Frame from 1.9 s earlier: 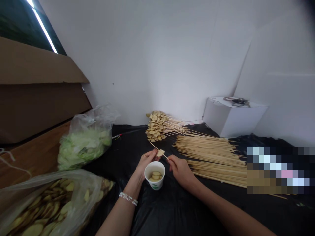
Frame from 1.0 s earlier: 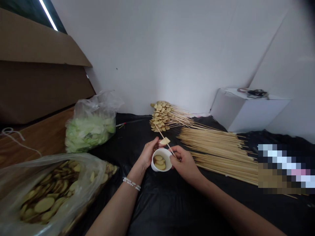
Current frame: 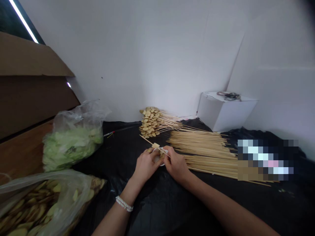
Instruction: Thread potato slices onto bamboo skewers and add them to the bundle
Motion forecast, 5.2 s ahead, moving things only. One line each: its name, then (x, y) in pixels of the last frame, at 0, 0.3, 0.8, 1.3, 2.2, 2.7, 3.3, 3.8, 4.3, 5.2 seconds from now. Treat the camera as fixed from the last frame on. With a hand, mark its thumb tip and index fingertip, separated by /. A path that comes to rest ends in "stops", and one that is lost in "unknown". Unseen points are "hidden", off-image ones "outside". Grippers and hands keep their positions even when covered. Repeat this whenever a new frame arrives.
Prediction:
white paper cup: (160, 157) (161, 158) (161, 154) (153, 162) stops
bamboo skewer with potato slice: (157, 147) (156, 149) (164, 142) (155, 150) (156, 149) (161, 148) (160, 152) stops
large round potato slice: hidden hidden (150, 148) (142, 147) (148, 147) (143, 147) stops
left hand: (163, 160)/(163, 155) (163, 158)/(164, 153) (148, 146)/(150, 146) (145, 146)/(144, 146) (150, 148)/(151, 149) (142, 144)/(144, 146) stops
right hand: (166, 156)/(162, 150) (166, 156)/(163, 152) (170, 153)/(168, 148) (161, 156)/(160, 154) (158, 159)/(158, 155) (168, 152)/(165, 154) (168, 156)/(163, 157) stops

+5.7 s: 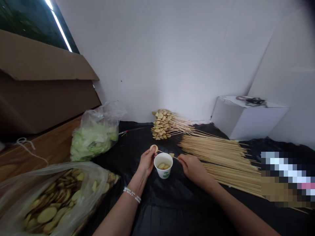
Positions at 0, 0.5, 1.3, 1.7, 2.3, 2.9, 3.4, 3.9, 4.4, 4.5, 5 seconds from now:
large round potato slice: (154, 149) (156, 148) (157, 147) (157, 146) (158, 147) (158, 147) (159, 147) (160, 148) (166, 149) (167, 148) (165, 150)
left hand: (157, 147)/(157, 150) (159, 148)/(159, 151) (161, 147)/(160, 149) (159, 145)/(160, 148) (160, 146)/(161, 151) (162, 147)/(162, 150) (163, 148)/(162, 151) (166, 149)/(166, 154) (164, 146)/(167, 153) (166, 149)/(168, 153) (167, 150)/(167, 155)
right hand: (180, 160)/(177, 163) (180, 159)/(179, 165) (181, 159)/(179, 163) (179, 158)/(179, 162) (181, 159)/(177, 161) (178, 160)/(177, 165) (178, 160)/(177, 165) (177, 160)/(175, 164) (176, 156)/(173, 159) stops

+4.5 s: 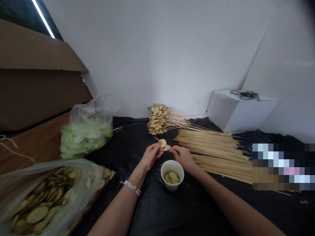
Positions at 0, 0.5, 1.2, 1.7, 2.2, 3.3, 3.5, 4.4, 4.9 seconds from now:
white paper cup: (172, 175) (172, 175) (170, 159) (170, 152) (175, 153) (174, 156) (175, 155) (176, 152) (177, 153)
bamboo skewer with potato slice: (167, 148) (167, 148) (173, 143) (177, 144) stops
large round potato slice: (162, 143) (160, 145) (168, 138) (172, 138) (172, 137) (171, 141) (173, 138) (173, 140) (172, 142)
left hand: (162, 143)/(163, 148) (162, 144)/(163, 150) (168, 151)/(167, 151) (164, 145)/(165, 145) (167, 151)/(170, 151) (170, 162)/(176, 155) (170, 161)/(175, 152) (171, 152)/(167, 149) (173, 153)/(171, 148)
right hand: (172, 150)/(169, 154) (172, 154)/(169, 152) (175, 148)/(174, 145) (177, 142)/(177, 142) (179, 140)/(176, 144) (177, 143)/(175, 147) (179, 141)/(177, 145) (181, 140)/(180, 149) (180, 141)/(179, 151)

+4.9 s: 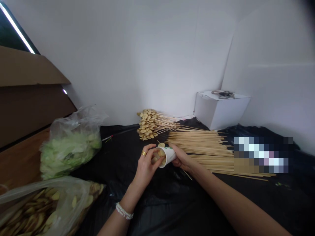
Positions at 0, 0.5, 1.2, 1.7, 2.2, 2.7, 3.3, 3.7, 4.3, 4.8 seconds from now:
white paper cup: (166, 156) (165, 156) (162, 156) (150, 156) (148, 158) stops
bamboo skewer with potato slice: (165, 147) (170, 158) (169, 158) (166, 147) (165, 143) (162, 147) (156, 153) stops
large round potato slice: (161, 146) hidden hidden (162, 141) (160, 137) (156, 141) (150, 149) (149, 150) stops
small round potato slice: (159, 153) (158, 150) (148, 154) (138, 153) (133, 152) (136, 146) (134, 143) stops
left hand: (161, 157)/(160, 152) (160, 154)/(155, 149) (157, 150)/(155, 150) (146, 151)/(145, 149) (134, 148)/(134, 145) (137, 147)/(134, 145) (134, 145)/(134, 142) stops
right hand: (169, 144)/(169, 153) (168, 145)/(168, 155) (168, 146)/(168, 156) (168, 145)/(167, 145) (167, 148)/(167, 141) (164, 150)/(163, 151) (162, 155)/(160, 159) (162, 157)/(160, 162) stops

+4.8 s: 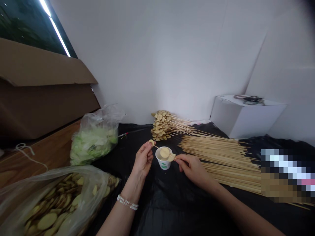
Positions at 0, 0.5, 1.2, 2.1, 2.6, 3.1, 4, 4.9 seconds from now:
small round potato slice: (152, 142) (152, 142) (153, 142) (156, 144) (156, 143) (157, 145) stops
left hand: (153, 144)/(152, 143) (153, 144)/(152, 143) (155, 144)/(153, 142) (155, 144)/(157, 145) (156, 144)/(158, 145) stops

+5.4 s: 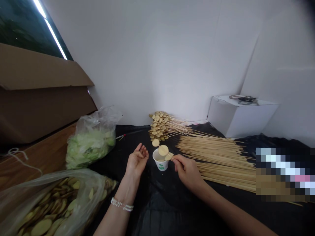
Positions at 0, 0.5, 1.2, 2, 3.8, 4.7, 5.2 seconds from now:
bamboo skewer with potato slice: (169, 156) (169, 158) (167, 159) (168, 160) (176, 147) (165, 114) (167, 118)
large round potato slice: (163, 150) (163, 152) (161, 154) (161, 155) (172, 140) (160, 111) hidden
small round potato slice: (156, 142) (155, 144) (154, 145) (155, 147) (167, 133) (156, 110) hidden
left hand: (144, 157)/(141, 144) (144, 147)/(140, 143) (153, 145)/(155, 147) (155, 147)/(157, 148) (147, 148)/(148, 147) (148, 151)/(147, 150) (150, 152)/(150, 150)
right hand: (175, 160)/(172, 166) (174, 161)/(171, 167) (173, 163)/(169, 167) (173, 165)/(171, 171) (181, 152)/(177, 152) (167, 115)/(164, 114) unknown

